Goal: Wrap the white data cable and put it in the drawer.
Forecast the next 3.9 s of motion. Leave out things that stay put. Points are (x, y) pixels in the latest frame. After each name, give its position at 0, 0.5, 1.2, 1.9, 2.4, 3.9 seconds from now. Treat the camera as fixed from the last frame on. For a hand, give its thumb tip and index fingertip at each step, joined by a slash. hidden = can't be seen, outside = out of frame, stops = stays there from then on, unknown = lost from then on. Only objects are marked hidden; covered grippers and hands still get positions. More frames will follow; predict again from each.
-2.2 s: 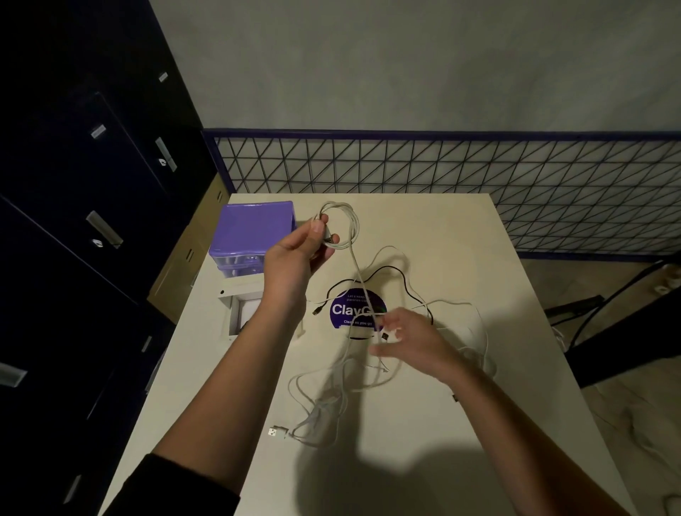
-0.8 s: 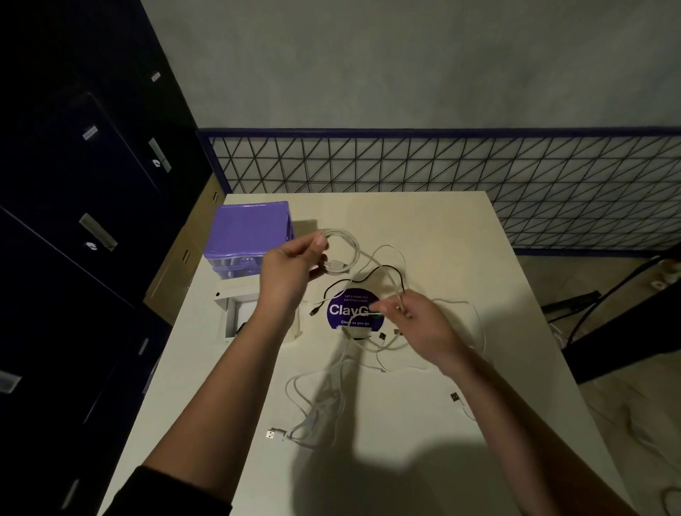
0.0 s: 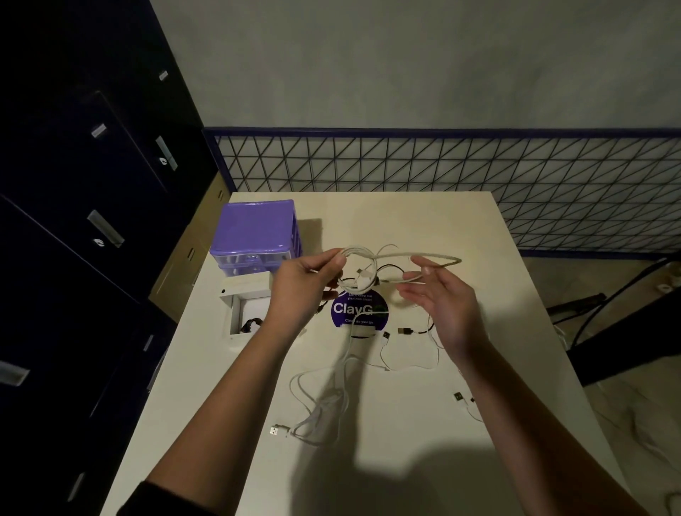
off-white data cable: (364, 270) (375, 283) (360, 274) (340, 242) (360, 262) (344, 267)
left hand: (340, 256)/(342, 248) (355, 263)/(356, 255) (342, 251)/(342, 246) (317, 228)/(319, 220) (339, 266)/(355, 259) (336, 243)/(345, 253)
right hand: (425, 270)/(411, 262) (390, 275)/(372, 267) (357, 335)/(358, 306) (392, 339)/(390, 337) (375, 272)/(373, 283) (400, 298)/(392, 302)

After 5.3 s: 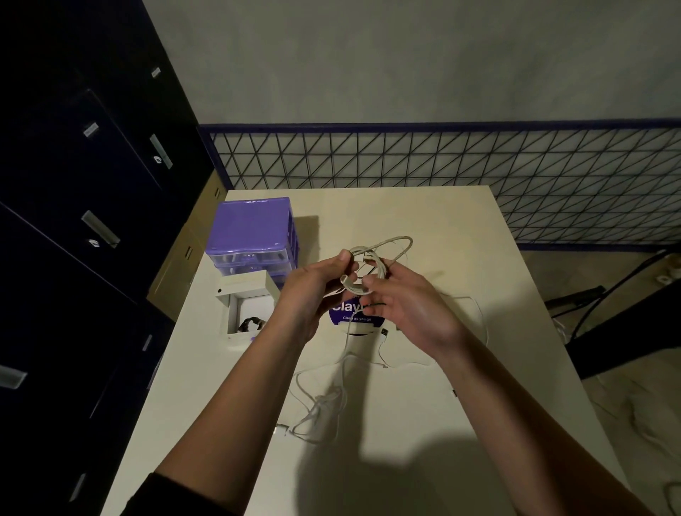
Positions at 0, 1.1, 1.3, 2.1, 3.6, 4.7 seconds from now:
off-white data cable: (365, 270) (338, 247) (354, 247) (356, 260) (360, 255) (373, 255)
left hand: (349, 253)/(360, 264) (317, 234)/(330, 240) (332, 235)/(345, 234) (347, 233)/(356, 248) (336, 252)/(344, 249) (355, 260)/(357, 245)
right hand: (365, 276)/(356, 270) (371, 331)/(361, 325) (356, 310)/(356, 305) (374, 268)/(366, 275) (410, 251)/(399, 249) (389, 255)/(362, 266)

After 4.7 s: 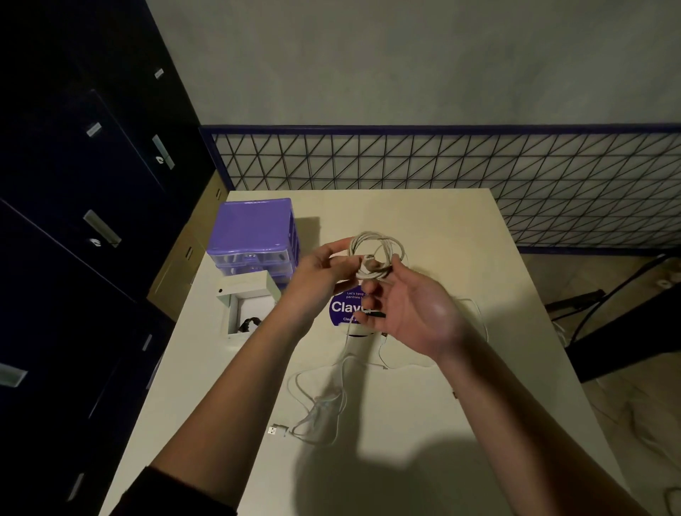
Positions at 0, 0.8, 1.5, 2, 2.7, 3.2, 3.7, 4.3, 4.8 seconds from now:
off-white data cable: (373, 256) (365, 269) (364, 273) (363, 267) (366, 263) (367, 264) (375, 272) (373, 275) (363, 270)
left hand: (356, 261)/(358, 246) (351, 243)/(358, 258) (354, 240)/(358, 265) (343, 239)/(349, 268) (346, 252)/(359, 261) (347, 251)/(359, 262) (353, 260)/(365, 271) (352, 261)/(363, 272) (341, 260)/(352, 268)
right hand: (389, 256)/(363, 267) (364, 294)/(360, 280) (384, 302)/(376, 295) (383, 279)/(378, 273) (391, 267)/(385, 258) (390, 266)/(374, 260) (369, 285)/(374, 275) (363, 280)/(368, 272) (358, 277)/(348, 282)

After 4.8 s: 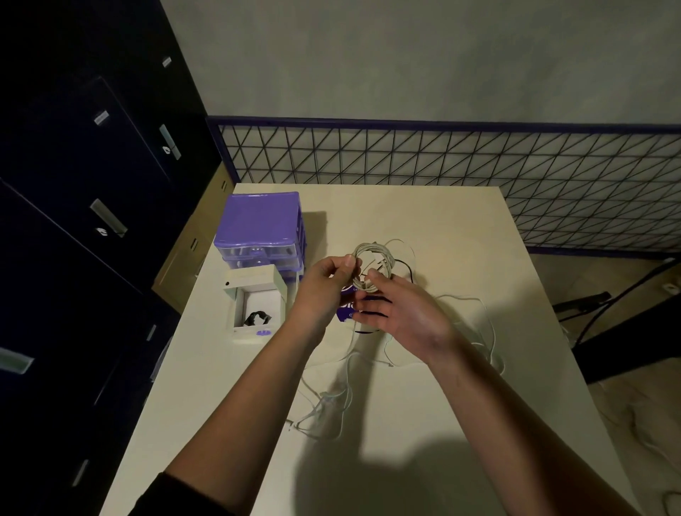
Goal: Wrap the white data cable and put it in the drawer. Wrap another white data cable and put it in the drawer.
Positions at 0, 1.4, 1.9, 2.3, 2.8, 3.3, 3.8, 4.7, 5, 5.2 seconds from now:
off-white data cable: (372, 267) (267, 310) (256, 310) stops
bright white data cable: (330, 397) (330, 397) (330, 397) (330, 397) (330, 397) (330, 397) (345, 402) (372, 338) (366, 328) (364, 304)
left hand: (351, 256)/(362, 264) (236, 311)/(240, 315) (232, 319)/(231, 315) (229, 318)/(227, 312) (231, 318)/(226, 310) (323, 342)/(327, 346) (331, 388)/(325, 384) (351, 320)/(359, 339) (359, 297)/(360, 325) (330, 291)/(332, 321)
right hand: (368, 273)/(357, 278) (267, 303)/(275, 305) (261, 303)/(267, 300) (271, 312)/(273, 313) (271, 306)/(270, 307) (368, 339)/(369, 345) (389, 368)/(390, 363) (388, 337)/(382, 316) (404, 288)/(393, 293) (466, 270)/(448, 269)

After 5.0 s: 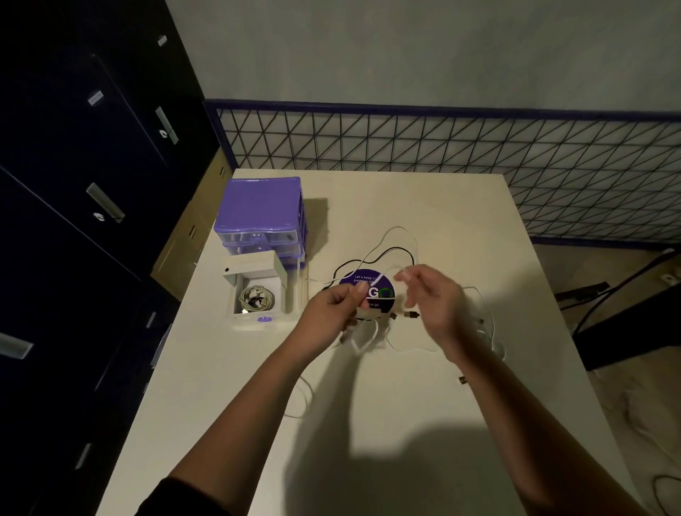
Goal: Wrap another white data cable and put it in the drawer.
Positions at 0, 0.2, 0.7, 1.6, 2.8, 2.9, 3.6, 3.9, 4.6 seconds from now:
bright white data cable: (370, 314) (368, 290) (371, 311) (361, 270) (373, 283) (368, 282) (334, 274) (351, 280) (363, 280)
left hand: (364, 282)/(364, 311) (334, 276)/(336, 306) (361, 269)/(369, 287) (324, 243)/(341, 225) (359, 256)/(389, 262) (353, 252)/(384, 252) (324, 239)/(349, 241) (349, 261)/(360, 258) (353, 256)/(368, 275)
right hand: (409, 273)/(398, 279) (472, 256)/(454, 255) (384, 281)/(385, 261) (394, 277)/(386, 283) (396, 251)/(377, 259) (393, 255)/(377, 253) (351, 290)/(348, 299) (367, 287)/(360, 290) (385, 266)/(366, 263)

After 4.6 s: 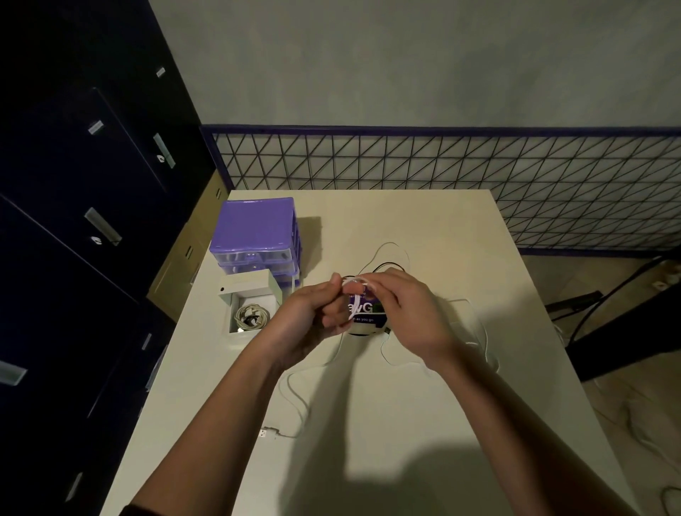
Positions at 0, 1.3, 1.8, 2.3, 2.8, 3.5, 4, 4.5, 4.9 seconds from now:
bright white data cable: (354, 296) (352, 299) (348, 300) (362, 296) (350, 295) (358, 287) (344, 277) (344, 277) (356, 279)
left hand: (343, 274)/(358, 292) (333, 266)/(359, 279) (343, 286)/(351, 290) (345, 309)/(361, 295) (351, 289)/(355, 285) (342, 279)/(354, 290) (327, 270)/(338, 274) (323, 265)/(337, 269) (337, 275)/(349, 279)
right hand: (374, 282)/(356, 280) (356, 285)/(350, 300) (361, 290)/(352, 287) (377, 286)/(370, 294) (366, 290)/(357, 299) (372, 279)/(363, 286) (372, 290)/(359, 286) (376, 328)/(372, 335) (390, 286)/(384, 288)

